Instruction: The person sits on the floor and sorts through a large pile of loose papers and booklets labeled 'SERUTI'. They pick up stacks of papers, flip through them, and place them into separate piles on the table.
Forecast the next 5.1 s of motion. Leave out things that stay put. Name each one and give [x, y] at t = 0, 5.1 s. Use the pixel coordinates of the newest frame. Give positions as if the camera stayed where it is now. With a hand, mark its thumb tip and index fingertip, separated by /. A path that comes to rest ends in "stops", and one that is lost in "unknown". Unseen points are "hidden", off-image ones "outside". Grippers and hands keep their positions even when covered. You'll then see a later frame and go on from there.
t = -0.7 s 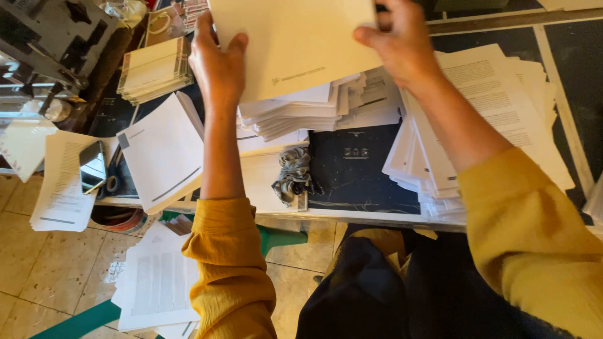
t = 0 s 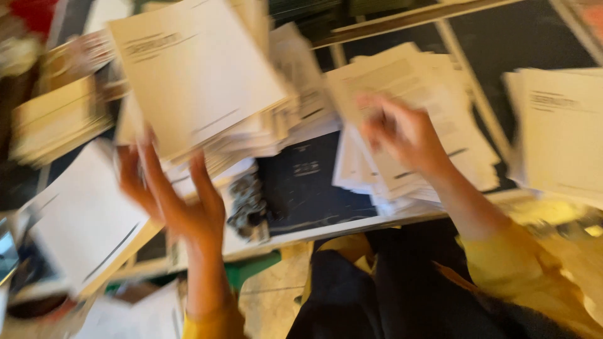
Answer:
right hand: [366, 127]/[357, 102] [404, 247]/[402, 247]

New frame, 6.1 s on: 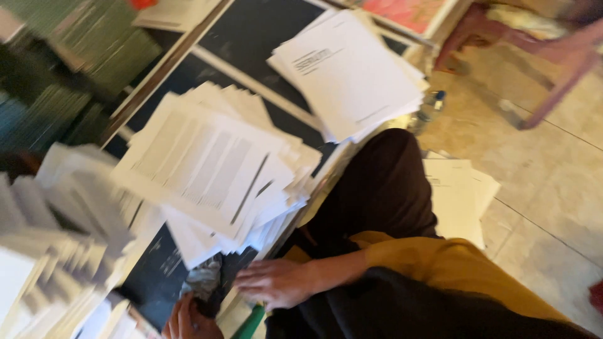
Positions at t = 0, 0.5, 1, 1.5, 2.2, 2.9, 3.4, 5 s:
white SERUTI booklet: [349, 73] [349, 73] [363, 61] [341, 59] [175, 168] [212, 151] [226, 136] outside
crumpled grey rag: [203, 282] [186, 297] stops
left hand: [188, 302]/[191, 295] [174, 301]/[166, 298] [151, 257]/[136, 253] [147, 228]/[142, 213] [131, 228]/[132, 212] [171, 205]/[149, 204] [178, 203]/[159, 201] unknown
right hand: [268, 313]/[240, 292] [325, 91]/[334, 80] [295, 77]/[301, 61] [315, 29]/[331, 43] [211, 120]/[239, 113] [262, 128]/[270, 120] [270, 114]/[269, 108] outside

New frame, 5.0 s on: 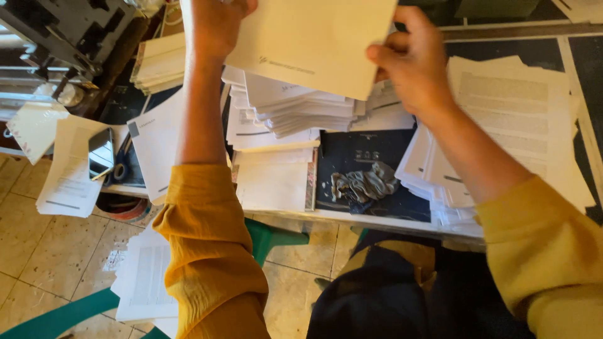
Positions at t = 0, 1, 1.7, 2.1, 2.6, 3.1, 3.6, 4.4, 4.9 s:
white SERUTI booklet: [311, 33] [289, 30] [289, 30] [289, 30] [289, 30] [289, 30] hidden hidden hidden
white SERUTI booklet: outside outside outside outside [553, 112] [542, 87] [291, 25] [380, 62] [380, 62]
sheaf of printed text pages: [514, 127] [514, 127] [505, 140] [488, 135] hidden hidden hidden hidden hidden
sheaf of printed text pages: hidden hidden hidden hidden hidden hidden [487, 119] [487, 119] [497, 129]
right hand: [369, 51]/[383, 22] outside outside outside outside [560, 152]/[579, 142] [351, 29]/outside [505, 151]/[513, 142] outside

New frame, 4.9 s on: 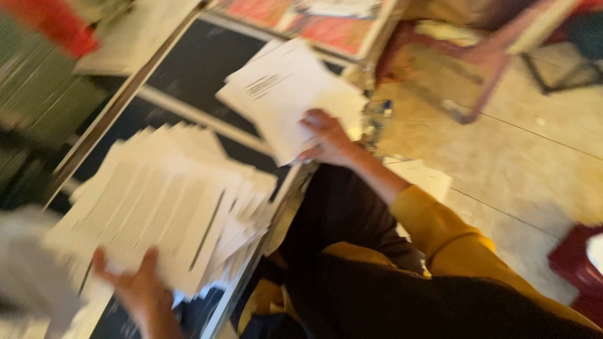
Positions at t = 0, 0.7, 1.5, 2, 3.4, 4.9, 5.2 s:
white SERUTI booklet: [292, 99] [292, 90] [129, 170] [86, 185] [105, 190] outside outside
left hand: [154, 250]/[100, 252] [157, 243]/[100, 247] [125, 260]/[68, 264] [116, 249]/[45, 258] [129, 258]/[85, 255] outside outside
right hand: [298, 159]/[300, 121] [313, 116]/[299, 107] [186, 157]/[173, 115] [211, 188]/[208, 173] [216, 171]/[215, 102] outside [68, 245]/[54, 239]

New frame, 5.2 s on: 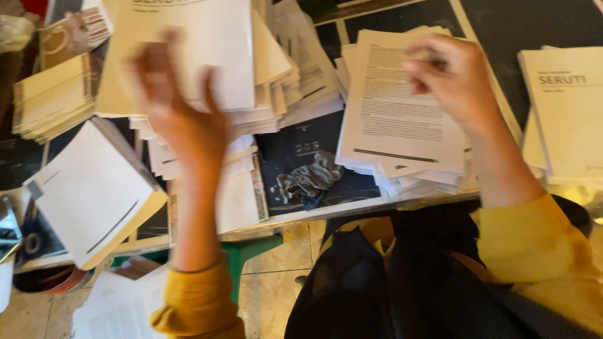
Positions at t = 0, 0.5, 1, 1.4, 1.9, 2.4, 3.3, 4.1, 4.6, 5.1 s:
white SERUTI booklet: [570, 113] [592, 115] [584, 96] [438, 116] [478, 49] [471, 29] [297, 39] [189, 61] stops
sheaf of printed text pages: hidden hidden hidden hidden hidden hidden [404, 119] [404, 119] [449, 91] [447, 101]
left hand: [209, 71]/[181, 36] [397, 81]/[358, 46] [389, 80]/[361, 68] [406, 93]/[378, 74] [414, 66]/[387, 44] [405, 41]/[377, 13] [221, 42]/[184, 25] [369, 116]/[352, 90] [391, 118]/[356, 85] [377, 127]/[353, 92]
right hand: [402, 69]/[399, 56] [549, 132]/[577, 135] [592, 123]/[598, 127] [404, 132]/[407, 129] [521, 79]/[569, 19] [531, 66]/[556, 32] [347, 30]/outside [431, 97]/[434, 89] [489, 128]/[497, 111] [583, 159]/[591, 140]

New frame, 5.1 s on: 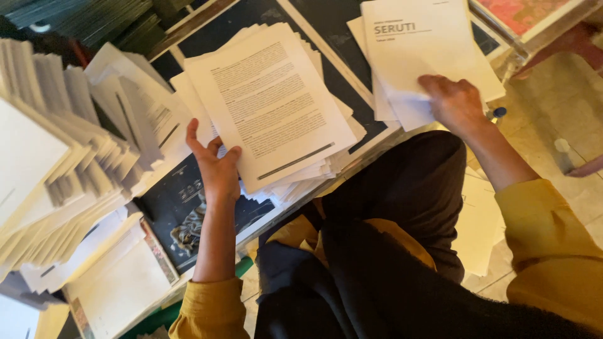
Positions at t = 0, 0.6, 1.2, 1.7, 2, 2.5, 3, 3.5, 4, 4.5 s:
white SERUTI booklet: [429, 57] [267, 112] [254, 65] [20, 149] outside outside stops
white SERUTI booklet: hidden [418, 62] [418, 62] [418, 62] [418, 62] [418, 62] [430, 56] [426, 59] [428, 57] [426, 62]
left hand: [234, 148]/[192, 126] [232, 125]/[196, 117] [195, 135]/[160, 106] outside outside [187, 146]/[146, 126] [242, 95]/[184, 80] [237, 97]/[178, 80] [231, 120]/[188, 94] [229, 119]/[195, 102]
right hand: [423, 98]/[421, 79] [276, 199]/[265, 155] [290, 115]/[299, 54] [51, 130]/[35, 89] [32, 160]/[9, 132] [392, 95]/[407, 77] [395, 113]/[409, 100] [402, 118]/[407, 95] [400, 120]/[408, 96] [425, 125]/[424, 109]

